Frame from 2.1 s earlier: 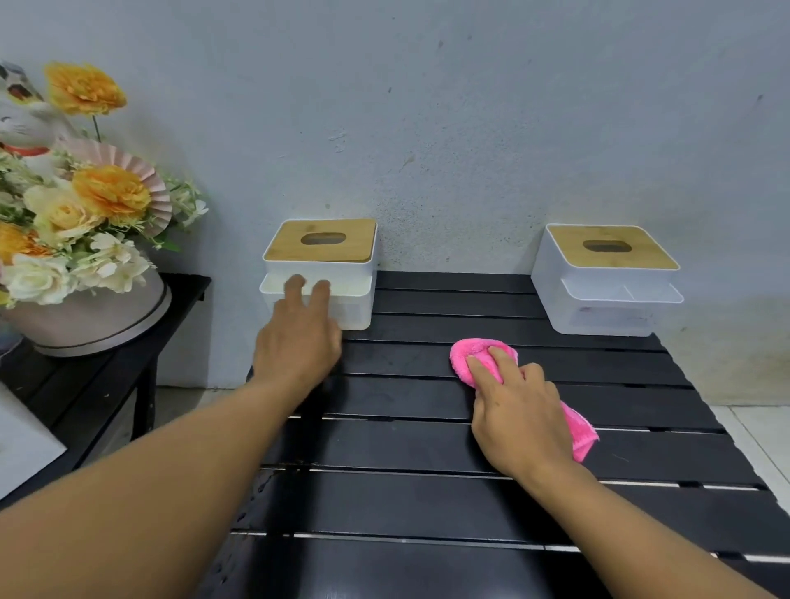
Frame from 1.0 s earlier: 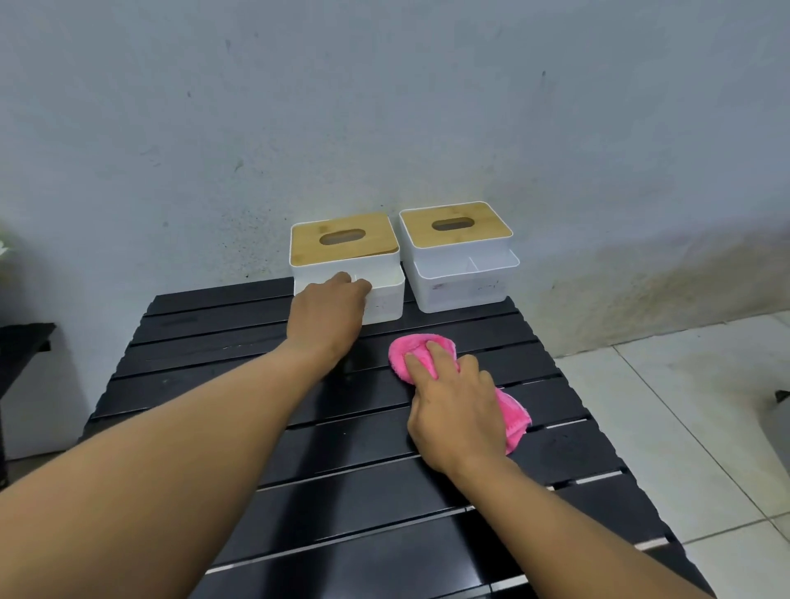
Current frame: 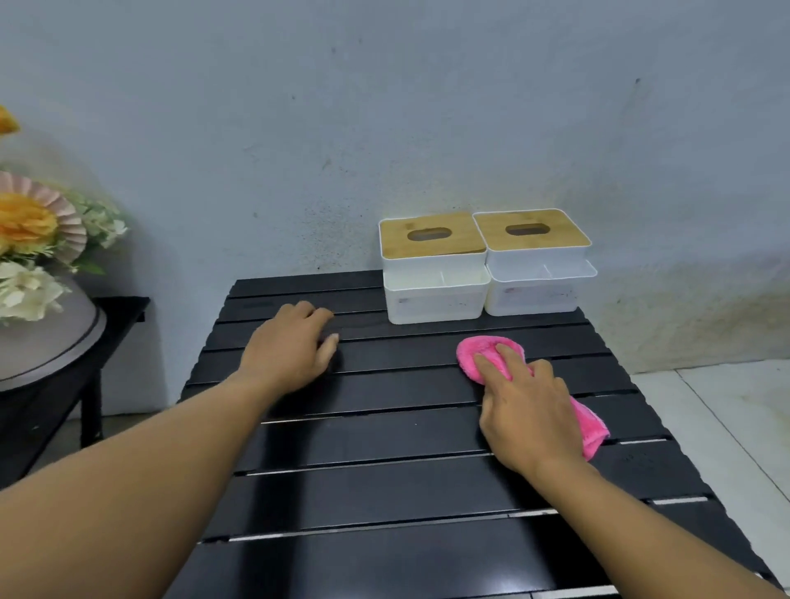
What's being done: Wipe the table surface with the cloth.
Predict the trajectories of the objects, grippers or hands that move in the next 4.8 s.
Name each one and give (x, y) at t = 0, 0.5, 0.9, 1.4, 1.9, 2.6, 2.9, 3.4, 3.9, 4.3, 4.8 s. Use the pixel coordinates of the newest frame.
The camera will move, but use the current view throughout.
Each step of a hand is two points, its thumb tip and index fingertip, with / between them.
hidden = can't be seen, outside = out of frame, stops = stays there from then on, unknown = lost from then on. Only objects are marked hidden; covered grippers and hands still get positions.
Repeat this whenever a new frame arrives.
pink cloth: (497, 363) (326, 324) (339, 291) (348, 304) (338, 300) (321, 279) (310, 295) (335, 274) (271, 288) (243, 293) (227, 295)
left hand: (335, 334)/(328, 316) (244, 354)/(234, 341) (240, 354)/(230, 337) (241, 356)/(231, 338) (242, 356)/(233, 334) stops
right hand: (496, 389)/(480, 361) (330, 348)/(318, 325) (327, 319)/(335, 291) (340, 334)/(346, 307) (331, 329)/(337, 302) (316, 308)/(321, 286) (315, 317)/(313, 295) (336, 299)/(339, 281) (275, 308)/(265, 290) (252, 305)/(235, 291) (238, 306)/(218, 297)

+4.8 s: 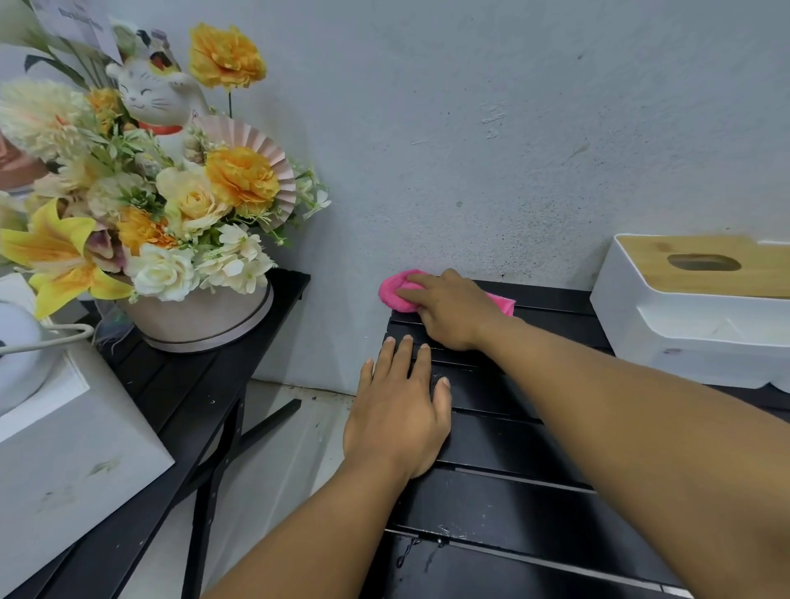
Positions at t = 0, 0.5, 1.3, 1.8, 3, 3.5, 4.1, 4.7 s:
pink cloth: (409, 290) (440, 301) (477, 292) (551, 290) (518, 333) (407, 304) (515, 323) (521, 334)
right hand: (420, 306)/(396, 290) (446, 319)/(429, 294) (486, 307)/(468, 286) (535, 323)/(550, 298) (516, 369)/(513, 330) (422, 325)/(391, 306) (522, 354)/(512, 325) (525, 366)/(512, 328)

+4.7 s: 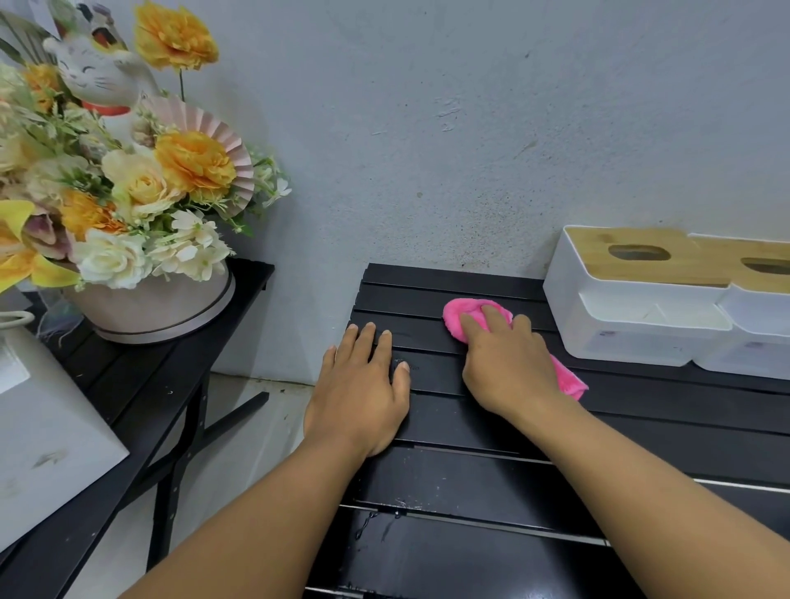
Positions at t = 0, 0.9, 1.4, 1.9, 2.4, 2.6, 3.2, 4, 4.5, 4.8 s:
pink cloth: (478, 320) (453, 314) (483, 305) (503, 298) (457, 307) (459, 294) (427, 279) (413, 300) (451, 325) (486, 323)
left hand: (400, 360)/(385, 325) (401, 359)/(386, 325) (398, 358)/(385, 323) (396, 360)/(383, 325) (397, 360)/(384, 325) (398, 359)/(384, 324) (398, 360)/(383, 325) (396, 362)/(375, 346) (397, 363)/(378, 349) (395, 364)/(377, 366)
right hand: (480, 350)/(470, 314) (464, 341)/(449, 309) (491, 334)/(480, 306) (500, 328)/(499, 307) (453, 337)/(447, 309) (467, 319)/(456, 303) (428, 305)/(420, 283) (421, 318)/(401, 303) (462, 345)/(448, 330) (484, 357)/(478, 327)

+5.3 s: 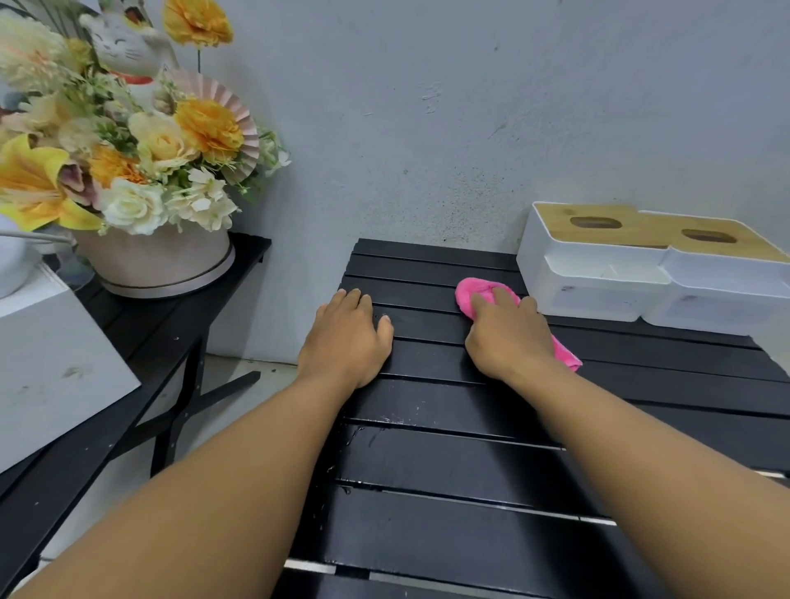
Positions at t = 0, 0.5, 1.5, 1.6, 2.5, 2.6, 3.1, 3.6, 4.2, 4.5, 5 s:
pink cloth: (486, 298) (467, 278) (399, 265) (384, 275) (362, 276) (370, 278) (415, 297) (392, 305) (369, 299) (441, 277) (405, 288)
left hand: (381, 313)/(367, 328) (375, 313)/(368, 327) (372, 315)/(366, 321) (370, 318)/(366, 321) (371, 317)/(363, 327) (370, 316)/(363, 328) (371, 317)/(359, 331) (369, 344)/(343, 315) (367, 351)/(339, 319) stops
right hand: (486, 328)/(481, 305) (464, 306)/(459, 287) (407, 283)/(390, 266) (396, 290)/(375, 279) (378, 290)/(352, 280) (386, 290)/(359, 282) (426, 318)/(404, 301) (401, 324)/(378, 303) (380, 316)/(355, 296) (445, 300)/(436, 287) (418, 303)/(396, 289)

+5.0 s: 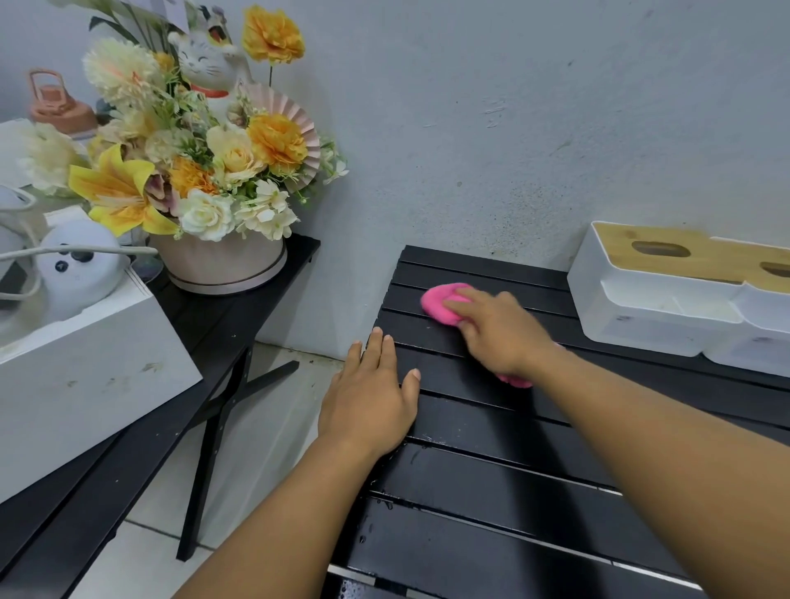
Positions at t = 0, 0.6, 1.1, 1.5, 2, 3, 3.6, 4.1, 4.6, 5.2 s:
pink cloth: (451, 304) (482, 295) (490, 370) (496, 345) (499, 310) (459, 334) (455, 314) (453, 316) (412, 418) (400, 401)
left hand: (411, 366)/(385, 330) (411, 366)/(385, 329) (411, 366)/(386, 329) (411, 367)/(385, 330) (406, 366)/(386, 332) (392, 417)/(376, 369) (381, 423)/(355, 372) (334, 402)/(350, 431) (336, 403)/(354, 426) (336, 403)/(356, 426)
right hand: (463, 320)/(441, 304) (494, 313)/(478, 297) (499, 396)/(479, 370) (499, 377)/(487, 352) (499, 338)/(490, 309) (473, 356)/(454, 335) (465, 336)/(451, 316) (460, 336)/(449, 316) (427, 458)/(402, 419) (411, 440)/(391, 406)

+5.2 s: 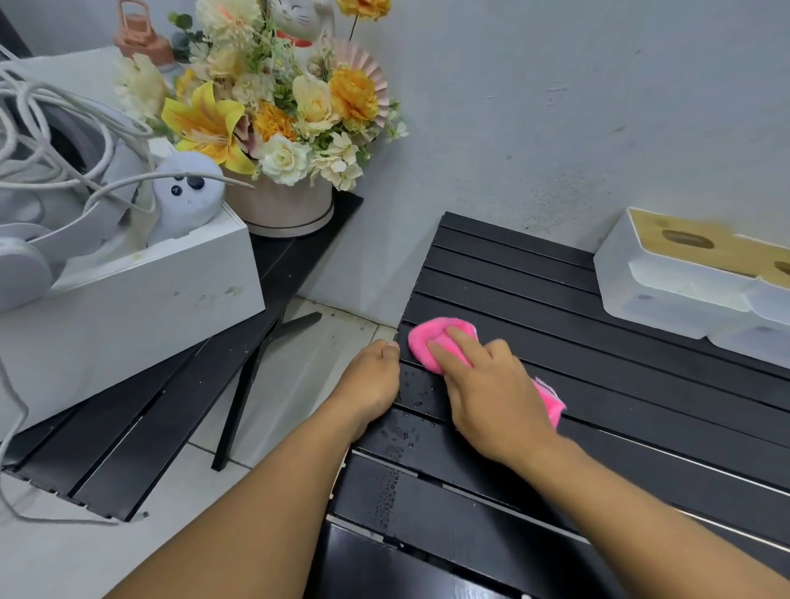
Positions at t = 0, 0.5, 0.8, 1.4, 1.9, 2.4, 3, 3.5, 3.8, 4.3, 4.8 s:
pink cloth: (444, 345) (486, 291) (448, 357) (421, 298) (526, 294) (524, 321) (472, 338) (437, 340) (524, 315) (446, 347) (451, 365)
right hand: (451, 377)/(435, 348) (481, 316)/(476, 294) (457, 392)/(438, 359) (422, 322)/(410, 291) (518, 315)/(516, 297) (529, 342)/(518, 323) (487, 364)/(467, 343) (447, 367)/(429, 341) (528, 336)/(518, 316) (460, 377)/(439, 351) (462, 399)/(441, 369)

